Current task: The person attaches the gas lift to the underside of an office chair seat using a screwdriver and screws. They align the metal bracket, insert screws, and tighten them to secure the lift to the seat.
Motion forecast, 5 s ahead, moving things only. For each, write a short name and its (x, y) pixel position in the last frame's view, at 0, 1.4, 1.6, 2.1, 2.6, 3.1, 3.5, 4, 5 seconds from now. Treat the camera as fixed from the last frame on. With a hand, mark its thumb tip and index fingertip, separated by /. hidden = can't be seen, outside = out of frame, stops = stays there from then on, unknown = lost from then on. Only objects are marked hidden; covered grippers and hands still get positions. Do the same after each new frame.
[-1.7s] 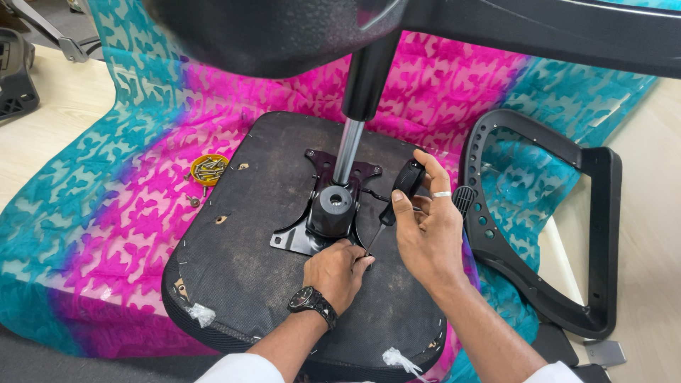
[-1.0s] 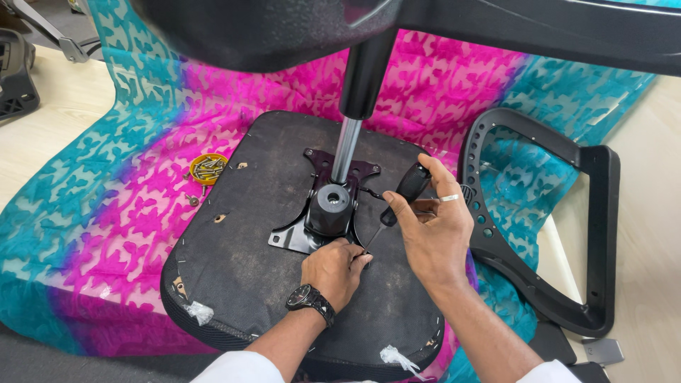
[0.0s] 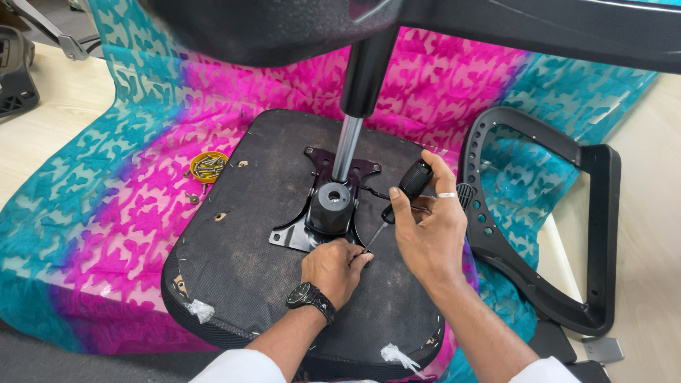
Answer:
right hand: (396, 194)/(427, 156) (394, 197)/(423, 157) (399, 195)/(427, 151) (404, 198)/(429, 153) (404, 194)/(434, 156) (396, 197)/(431, 158) (392, 191)/(417, 151) (388, 197)/(411, 155) (395, 199)/(423, 157)

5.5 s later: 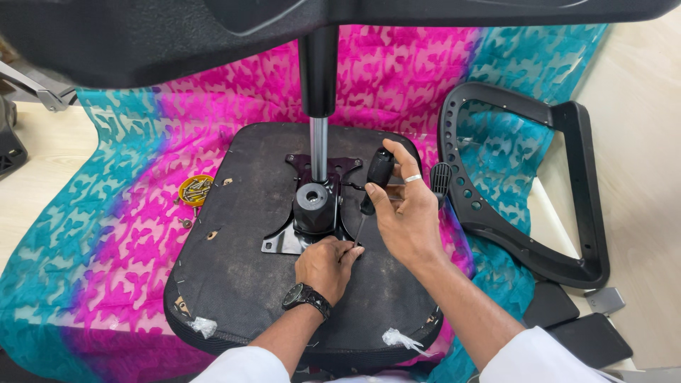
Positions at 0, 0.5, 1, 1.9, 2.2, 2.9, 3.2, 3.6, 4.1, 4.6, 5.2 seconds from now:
black-handled screwdriver: (371, 194) (379, 194) (386, 197) (379, 199) (372, 195) (353, 188) stops
right hand: (368, 187)/(389, 141) (381, 190)/(403, 143) (390, 195)/(411, 147) (373, 186)/(399, 156) (355, 156)/(362, 150) (303, 96)/(328, 79) (303, 97)/(324, 83) (303, 96)/(324, 82) (294, 103)/(310, 86) (293, 103)/(311, 88) (306, 119)/(328, 97)

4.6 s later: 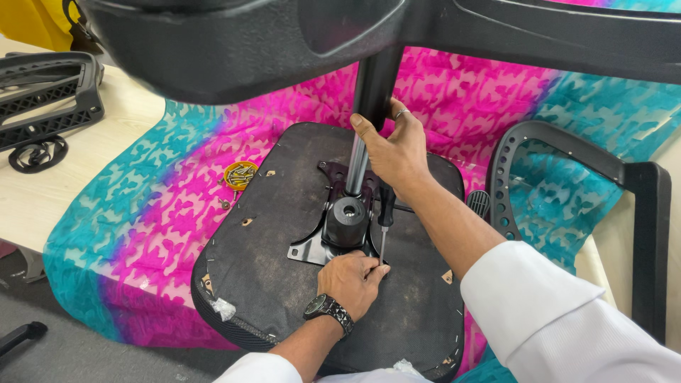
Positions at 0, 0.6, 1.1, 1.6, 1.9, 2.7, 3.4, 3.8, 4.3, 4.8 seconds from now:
black-handled screwdriver: (385, 214) (388, 214) (405, 217) (418, 216) (411, 217) (409, 217) (405, 216) (407, 216) stops
right hand: (351, 118)/(370, 104) (360, 137)/(386, 116) (395, 197)/(413, 154) (408, 194)/(441, 153) (398, 197)/(431, 154) (406, 206)/(425, 162) (397, 212)/(420, 166) (395, 212)/(421, 165) (403, 209)/(433, 163) (403, 210)/(434, 164)

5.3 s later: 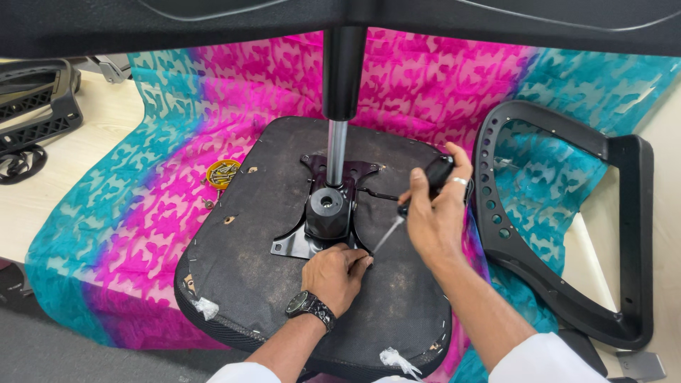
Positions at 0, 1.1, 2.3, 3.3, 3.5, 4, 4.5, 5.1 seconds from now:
black-handled screwdriver: (413, 200) (421, 203) (422, 206) (423, 241) (408, 227) (401, 208) (379, 209) (376, 214)
right hand: (415, 172)/(447, 144) (396, 204)/(421, 220) (394, 205)/(416, 212) (415, 189)/(418, 179) (410, 194)/(429, 170) (398, 185)/(426, 160) (362, 206)/(386, 167) (368, 213)/(385, 173)

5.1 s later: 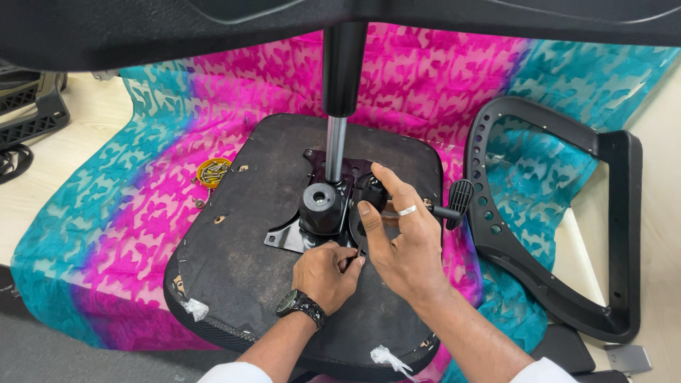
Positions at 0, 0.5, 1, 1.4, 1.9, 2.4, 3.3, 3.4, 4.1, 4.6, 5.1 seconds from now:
black-handled screwdriver: (368, 209) (361, 207) (358, 208) (363, 207) (363, 201) (363, 206) (347, 220) (340, 220) (233, 233) (198, 236) (188, 245)
black office chair seat with gas lift and base: (309, 239) (309, 239) (309, 239) (309, 239) (309, 239) (309, 239) (309, 239) (309, 239) (295, 226) (315, 240) (305, 234)
left hand: (360, 262)/(356, 255) (360, 261)/(356, 255) (361, 260)/(357, 258) (359, 260)/(357, 256) (357, 261)/(357, 256) (360, 261)/(357, 257) (337, 251)/(326, 284) (329, 250)/(322, 278) (232, 248)/(231, 269) (197, 254)/(181, 266) (202, 262)/(186, 287)
right hand: (360, 207)/(376, 166) (347, 210)/(360, 172) (345, 208)/(357, 171) (349, 208)/(363, 172) (350, 202)/(367, 170) (349, 211)/(366, 172) (338, 208)/(373, 170) (332, 210)/(366, 175) (293, 237)/(316, 226) (316, 237)/(354, 213) (317, 110)/(344, 122)

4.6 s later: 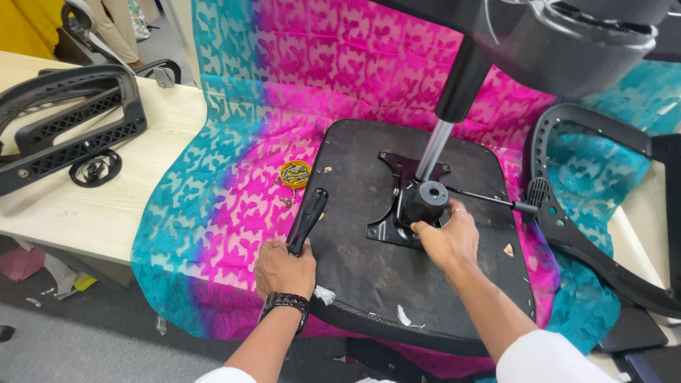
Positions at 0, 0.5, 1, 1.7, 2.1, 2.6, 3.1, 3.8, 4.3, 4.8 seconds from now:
black-handled screwdriver: (305, 223) (291, 232) (285, 235) (292, 234) (291, 234) (289, 236) (286, 235) (317, 227) (378, 215) (357, 211)
left hand: (306, 240)/(289, 251) (308, 247)/(288, 271) (313, 253)/(293, 279) (315, 252)/(298, 280) (313, 254)/(303, 282) (311, 255)/(298, 282) (309, 255)/(300, 283) (313, 248)/(297, 253) (363, 241)/(353, 248) (339, 233)/(329, 240)
right hand: (416, 226)/(445, 204) (424, 109)/(443, 121) (426, 99)/(431, 120) (416, 105)/(425, 127) (418, 104)/(430, 128) (421, 102)/(436, 125) (421, 112)/(432, 133) (421, 145)/(467, 113) (370, 196)/(405, 168) (355, 189)/(382, 178)

